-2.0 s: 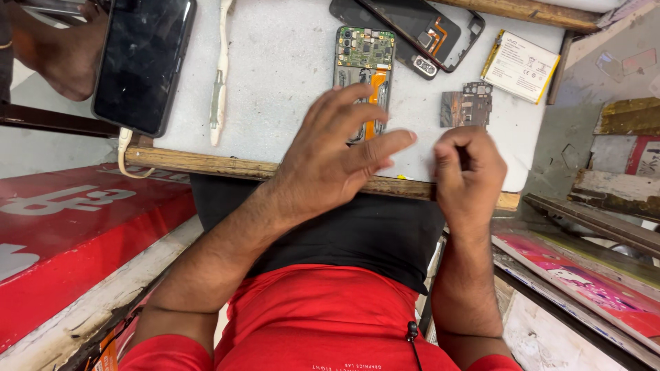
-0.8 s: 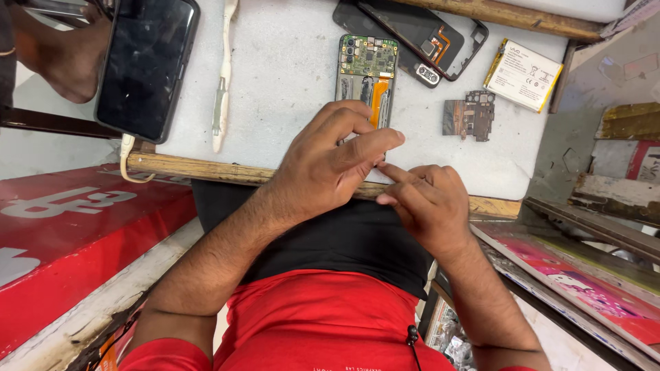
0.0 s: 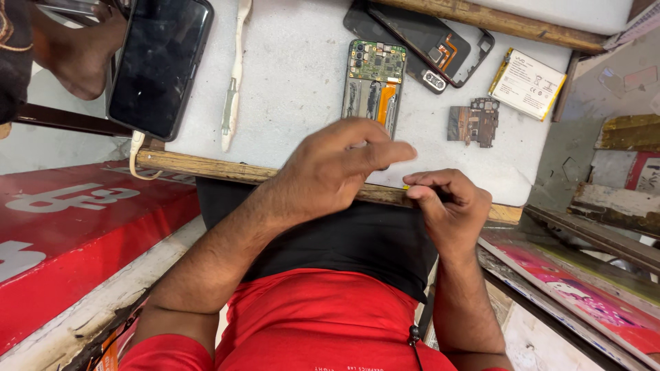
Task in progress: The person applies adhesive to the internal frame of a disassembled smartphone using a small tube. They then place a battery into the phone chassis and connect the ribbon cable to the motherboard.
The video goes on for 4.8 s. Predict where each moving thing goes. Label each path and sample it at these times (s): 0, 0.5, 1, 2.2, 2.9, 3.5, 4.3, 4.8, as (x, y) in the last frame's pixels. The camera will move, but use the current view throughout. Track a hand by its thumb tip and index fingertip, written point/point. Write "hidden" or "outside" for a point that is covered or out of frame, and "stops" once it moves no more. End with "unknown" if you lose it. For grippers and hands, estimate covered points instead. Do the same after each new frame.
red precision screwdriver: hidden hidden (373, 152) (397, 178) (315, 149) (342, 166) (335, 161) hidden
left hand: (381, 157)/(419, 147) (387, 160)/(425, 153) (395, 167)/(425, 162) (408, 189)/(396, 165) (343, 153)/(309, 130) (364, 174)/(373, 169) (354, 160)/(366, 154) (358, 173)/(381, 163)
right hand: (409, 185)/(418, 181) (403, 172)/(415, 166) (386, 176)/(412, 175) (399, 175)/(410, 177) (409, 162)/(414, 159) (408, 163)/(411, 160) (403, 161)/(408, 158) (392, 174)/(399, 151)

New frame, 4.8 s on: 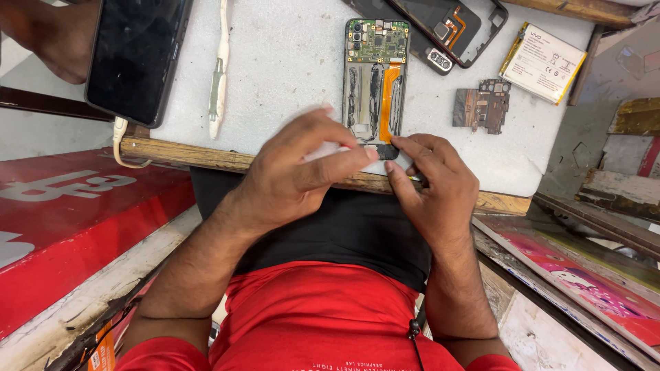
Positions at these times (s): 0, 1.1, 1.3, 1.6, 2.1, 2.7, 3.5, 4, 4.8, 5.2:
left hand: (355, 164)/(378, 154) (355, 166)/(367, 143) (353, 169)/(377, 151) (357, 160)/(368, 131) (358, 165)/(377, 139) (357, 164)/(385, 154) (352, 159)/(378, 147) (350, 155)/(379, 145) (352, 159)/(383, 150) (298, 81)/(279, 21)

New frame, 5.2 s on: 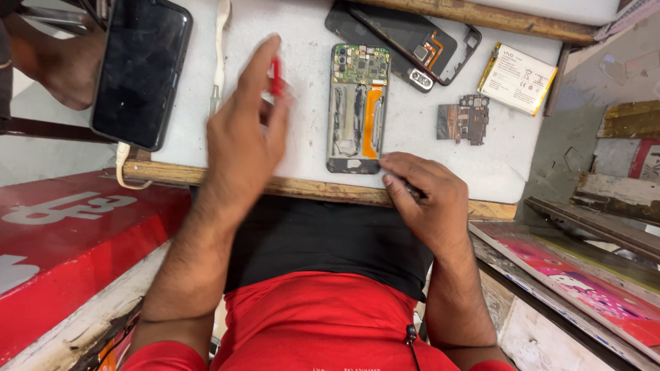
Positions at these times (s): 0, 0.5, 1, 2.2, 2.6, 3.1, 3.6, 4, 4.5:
opened smartphone chassis with green motherboard: (357, 108) (351, 103) (370, 136) (355, 142) (355, 142) (355, 142) (359, 141) stops
white phone battery with yellow edges: (517, 78) (517, 78) (517, 78) (512, 85) (544, 93) (450, 155) (486, 121) stops
left hand: (295, 104)/(277, 52) (377, 160)/(364, 101) (338, 171)/(382, 137) (327, 130)/(330, 116) (313, 121)/(321, 118) (349, 193)/(352, 181) (322, 149)/(343, 122) (336, 150)/(351, 122) (217, 98)/(209, 76)
right hand: (387, 177)/(386, 161) (390, 194)/(386, 186) (432, 186)/(433, 182) (498, 111)/(525, 59) (558, 96)/(570, 89) (464, 164)/(476, 154) (491, 149)/(506, 128) (380, 173)/(383, 153) (378, 175)/(393, 139)

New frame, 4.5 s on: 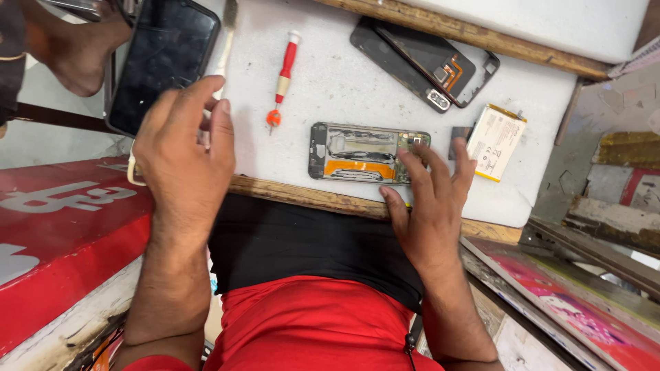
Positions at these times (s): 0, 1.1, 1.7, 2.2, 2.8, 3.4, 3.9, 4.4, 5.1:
opened smartphone chassis with green motherboard: (369, 154) (361, 147) (366, 148) (365, 147) (363, 146) stops
left hand: (228, 104)/(222, 81) (326, 139)/(335, 125) (337, 161)/(348, 133) (343, 160)/(351, 132) (348, 154)/(350, 131) (344, 154)/(345, 131) (348, 155)/(349, 133) (314, 136)/(313, 120) (322, 128)/(326, 115)
right hand: (383, 188)/(401, 153) (372, 180)/(392, 148) (370, 183)/(389, 150) (371, 184)/(388, 151) (370, 184)/(388, 152) (371, 183)/(387, 152) (370, 184)/(386, 151) (365, 190)/(392, 157) (358, 188)/(390, 165)

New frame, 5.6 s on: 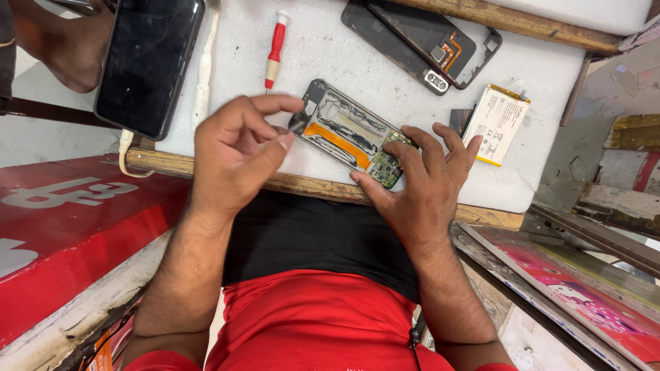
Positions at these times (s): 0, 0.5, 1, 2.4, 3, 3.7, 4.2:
left hand: (285, 138)/(274, 136) (353, 144)/(359, 120) (370, 149)/(371, 129) (366, 145)/(360, 147) (365, 141)/(358, 147) (348, 148)/(346, 138) (354, 152)/(361, 133)
right hand: (356, 174)/(390, 150) (358, 178)/(393, 139) (364, 178)/(392, 142) (363, 177)/(404, 157) stops

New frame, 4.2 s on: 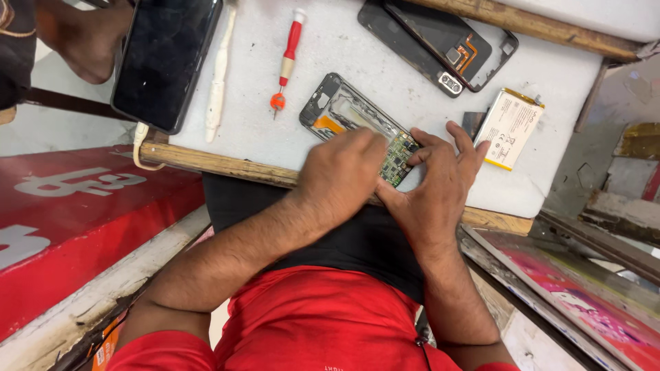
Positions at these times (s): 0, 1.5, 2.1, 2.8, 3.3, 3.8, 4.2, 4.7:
left hand: (367, 152)/(375, 133) (366, 147)/(367, 140) (371, 164)/(379, 133) (368, 151)/(370, 126) (374, 159)/(375, 145) (376, 156)/(375, 146) (369, 147)/(371, 141) (359, 135)/(358, 128)
right hand: (373, 176)/(418, 161) (372, 176)/(417, 163) (372, 173)/(418, 162) (370, 174)/(417, 162) (371, 176)/(415, 161) (378, 175)/(415, 165) (374, 172)/(412, 141) (376, 167)/(415, 139)

